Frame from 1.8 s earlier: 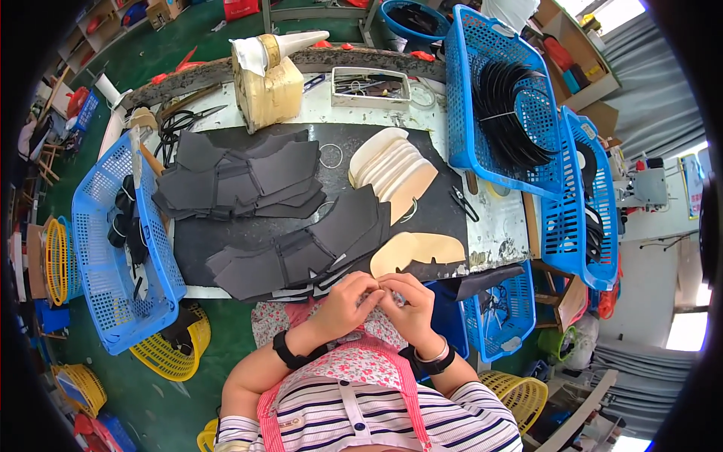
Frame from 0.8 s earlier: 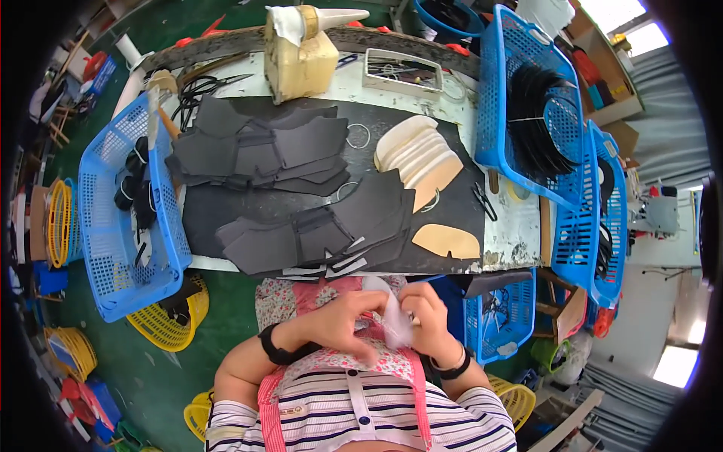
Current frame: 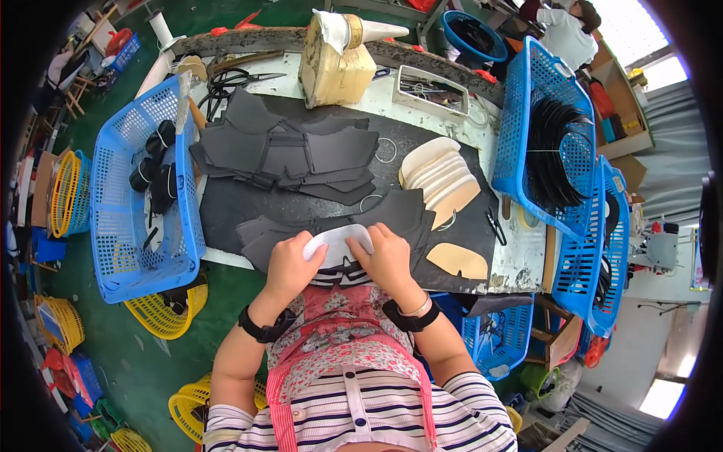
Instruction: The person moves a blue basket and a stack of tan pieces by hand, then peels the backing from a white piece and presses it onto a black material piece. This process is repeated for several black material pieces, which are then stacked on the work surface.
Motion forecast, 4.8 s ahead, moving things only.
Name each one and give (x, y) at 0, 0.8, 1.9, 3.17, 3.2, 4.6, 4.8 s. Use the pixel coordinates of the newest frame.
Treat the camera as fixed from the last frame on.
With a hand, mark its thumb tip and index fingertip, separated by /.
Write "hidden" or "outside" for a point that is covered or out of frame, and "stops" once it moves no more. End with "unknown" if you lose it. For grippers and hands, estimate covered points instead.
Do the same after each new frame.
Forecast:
white adhesive piece: (458, 260) (458, 260) (457, 268) (400, 305) (398, 306) (335, 243) (335, 243)
tan backing paper: (458, 260) (459, 261) (458, 269) (466, 328) (456, 331) hidden hidden
black material piece: (288, 151) (290, 152) (355, 242) (355, 242) (355, 242) (355, 242) hidden
left hand: (323, 244)/(309, 249) (284, 182)/(293, 161) (444, 286)/(442, 273) (377, 313)/(375, 317) (377, 315)/(375, 318) (292, 200)/(280, 185) (291, 187)/(292, 169)
right hand: (352, 241)/(371, 242) (435, 266)/(442, 261) (460, 284)/(461, 278) (473, 311)/(476, 304) (464, 312)/(468, 304) (413, 250)/(426, 249) (432, 269)/(443, 263)

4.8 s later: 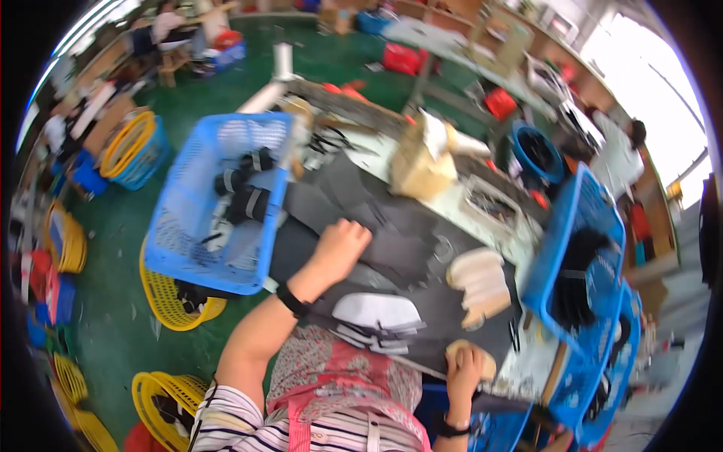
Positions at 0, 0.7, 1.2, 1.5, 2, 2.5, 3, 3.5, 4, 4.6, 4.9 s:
white adhesive piece: (471, 358) hidden hidden hidden hidden hidden (449, 343) (457, 352) (443, 367) (427, 371) (390, 314)
tan backing paper: (471, 358) hidden hidden hidden hidden hidden (451, 343) (460, 352) (474, 368) hidden hidden
tan-backed notched piece: hidden hidden hidden hidden hidden hidden (477, 348) (504, 363) (460, 352) stops
black material piece: (361, 235) (379, 307) stops
left hand: (355, 252)/(361, 237) (438, 365)/(426, 359) (453, 368)/(452, 367) (453, 364)/(447, 364) (453, 358)/(448, 356) (453, 355)/(447, 350) (427, 353)/(423, 356) (423, 354)/(411, 355) (425, 368)/(422, 371) (409, 403)/(418, 394) (374, 323)/(365, 319)
right hand: (449, 357)/(460, 354) (457, 360)/(460, 350) (449, 369)/(448, 358) (453, 362)/(452, 356) (460, 348)/(461, 344) (450, 352)/(451, 347) (486, 364)/(487, 359) (500, 382)/(500, 381) (480, 371)/(478, 367) (417, 387)/(429, 378) (399, 322)/(406, 321)

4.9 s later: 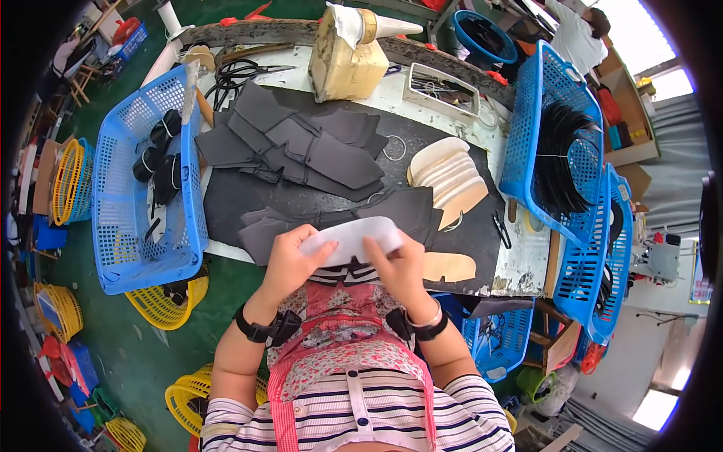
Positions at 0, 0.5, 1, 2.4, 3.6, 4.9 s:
white adhesive piece: (350, 240) (336, 239) (355, 232) (134, 196) stops
tan-backed notched piece: (448, 267) (448, 267) (441, 265) (418, 263) (475, 199) hidden
stack of black material pieces: (345, 262) (345, 262) (345, 252) (131, 207) (138, 194) (138, 194)
black material piece: (378, 215) (378, 215) (371, 214) (113, 166) hidden hidden
black material piece: hidden hidden hidden hidden (311, 191) (345, 248)
left hand: (338, 253)/(327, 251) (325, 239)/(308, 241) (339, 243)/(323, 211) (132, 209)/(124, 191) (324, 217)/(323, 195) (390, 282)/(393, 282)
right hand: (365, 244)/(373, 242) (351, 238)/(368, 243) (388, 269)/(403, 278) (364, 265)/(368, 248) (426, 213)/(425, 206) (402, 291)/(401, 280)

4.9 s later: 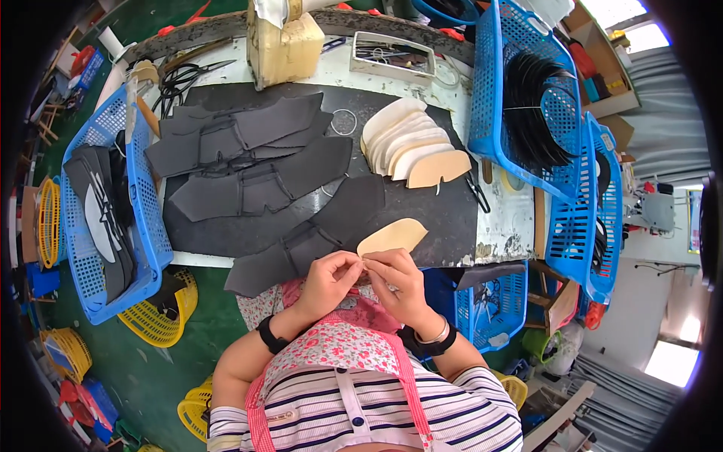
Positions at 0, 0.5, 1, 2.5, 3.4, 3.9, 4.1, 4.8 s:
black material piece: (262, 186) (262, 186) (262, 186) (262, 186) (262, 186) (290, 222) (292, 222) (296, 227)
white adhesive piece: (392, 237) (395, 237) (387, 226) (309, 243) (327, 244) stops
left hand: (360, 265)/(364, 265) (362, 264)/(364, 262) (360, 261)/(356, 263) (288, 253)/(282, 257) (278, 239)/(280, 215) (288, 250)/(298, 226) (305, 261)/(306, 234) (405, 250)/(410, 227)
right hand: (373, 274)/(370, 262) (374, 270)/(371, 260) (367, 265)/(367, 259) (320, 246)/(327, 239) (406, 195)/(422, 188) (420, 189)/(427, 172) stops

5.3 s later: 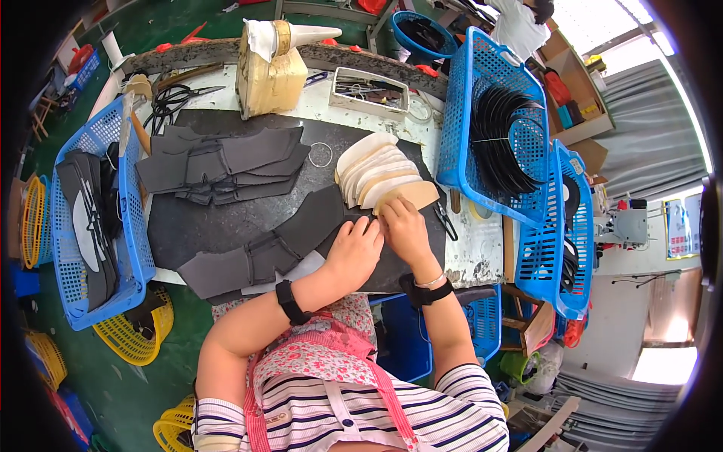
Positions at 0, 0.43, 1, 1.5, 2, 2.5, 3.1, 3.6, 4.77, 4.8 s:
black thread snips: (445, 221) (445, 221) (445, 221) (445, 221) (445, 221) (453, 227) (348, 129) hidden hidden hidden
white adhesive piece: (407, 197) (404, 208) (403, 251) (379, 261) (374, 273) (387, 275) (386, 274) (376, 282) (275, 258) (275, 258)
tan backing paper: hidden hidden hidden (379, 261) (418, 275) hidden hidden hidden hidden hidden
left hand: (375, 255)/(377, 237) (383, 238)/(388, 217) (396, 272)/(390, 275) (354, 291)/(351, 293) (343, 277)/(338, 290) (353, 283)/(346, 291) (355, 281)/(353, 286) (367, 290)/(368, 289) (256, 268)/(250, 278) (257, 267)/(250, 277)
right hand: (382, 217)/(385, 212) (421, 222)/(423, 219) (388, 278)/(391, 264) (361, 292)/(361, 284) (450, 264)/(443, 266) (451, 235)/(457, 240) (352, 151)/(359, 153) (372, 291)/(383, 285) (290, 248)/(305, 245) (290, 248)/(305, 245)

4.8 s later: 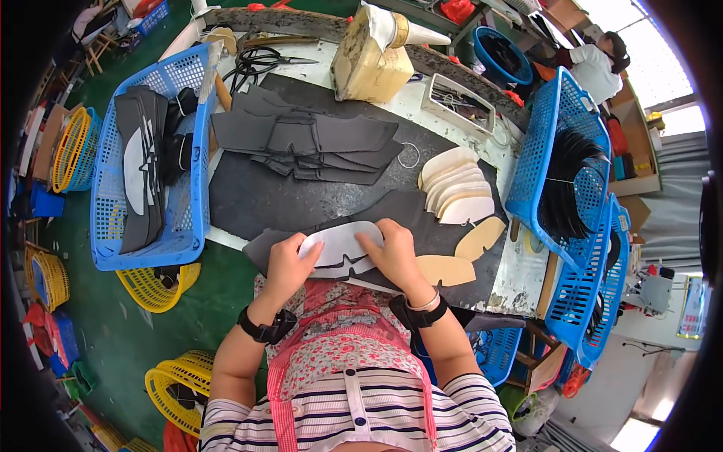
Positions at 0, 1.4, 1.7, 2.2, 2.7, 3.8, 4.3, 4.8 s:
white adhesive piece: (341, 242) (333, 259) stops
white adhesive piece: (445, 271) (441, 268) (429, 272) (427, 274) (416, 283) (446, 271) (326, 232) (334, 233)
tan backing paper: (445, 271) (441, 268) (430, 272) (427, 274) (454, 289) hidden (431, 276) (431, 276)
left hand: (320, 247)/(310, 255) (384, 275)/(378, 261) (403, 293)/(397, 298) (398, 292)/(389, 296) (392, 283)/(386, 290) (409, 280)/(415, 264) (308, 227)/(295, 231) (295, 225)/(285, 216)
right hand: (360, 236)/(375, 237) (418, 283)/(420, 274) (408, 296)/(410, 286) (400, 292)/(399, 286) (481, 284)/(479, 281) (461, 272)/(462, 253) (346, 232)/(359, 233) (362, 231)/(378, 228)

